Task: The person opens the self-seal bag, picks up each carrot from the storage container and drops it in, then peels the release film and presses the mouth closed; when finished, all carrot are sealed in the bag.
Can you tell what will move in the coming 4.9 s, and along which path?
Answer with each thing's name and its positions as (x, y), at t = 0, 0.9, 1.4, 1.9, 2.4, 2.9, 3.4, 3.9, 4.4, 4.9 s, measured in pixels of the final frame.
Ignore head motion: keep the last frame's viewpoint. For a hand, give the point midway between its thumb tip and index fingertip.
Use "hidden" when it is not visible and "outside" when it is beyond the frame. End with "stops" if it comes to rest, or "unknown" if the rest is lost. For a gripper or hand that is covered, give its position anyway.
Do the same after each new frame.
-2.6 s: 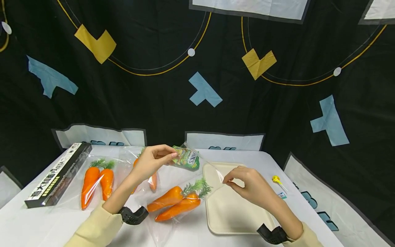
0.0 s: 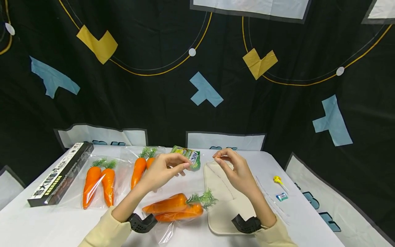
thin clear release film strip: (217, 176) (214, 171) (215, 169) (223, 169) (232, 171) (244, 177) (252, 181) (257, 182) (261, 185) (266, 190)
left hand: (185, 164) (181, 161) (181, 161) (181, 162) (180, 161) (180, 161) (180, 160) (176, 158) (174, 157) (172, 155)
right hand: (212, 159) (222, 158) (233, 159) (244, 163) (255, 166) (266, 172) (274, 178) (281, 180) (286, 186) (289, 191)

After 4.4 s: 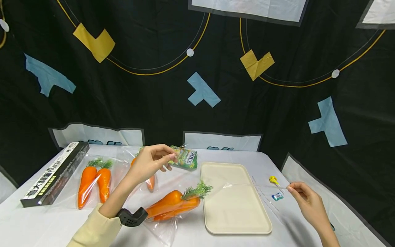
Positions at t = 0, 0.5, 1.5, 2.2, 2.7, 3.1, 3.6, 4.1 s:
clear self-seal bag with two carrots: (180, 196) (179, 195) (170, 190) (171, 192) stops
thin clear release film strip: (258, 185) (262, 190) (275, 183) (282, 173) (279, 195) (272, 205) (265, 198) hidden
right hand: (282, 186) (285, 191) (294, 185) (299, 175) (293, 184) (282, 205) (265, 197) (230, 194)

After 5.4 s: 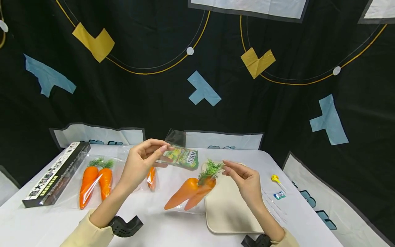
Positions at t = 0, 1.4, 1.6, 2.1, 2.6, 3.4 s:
clear self-seal bag with two carrots: (188, 180) (183, 189) (182, 190) (182, 190) (183, 191) (179, 197)
left hand: (164, 148) (151, 154) (150, 157) (151, 157) stops
right hand: (221, 165) (213, 163) (214, 166) (214, 164) (210, 167) (202, 166)

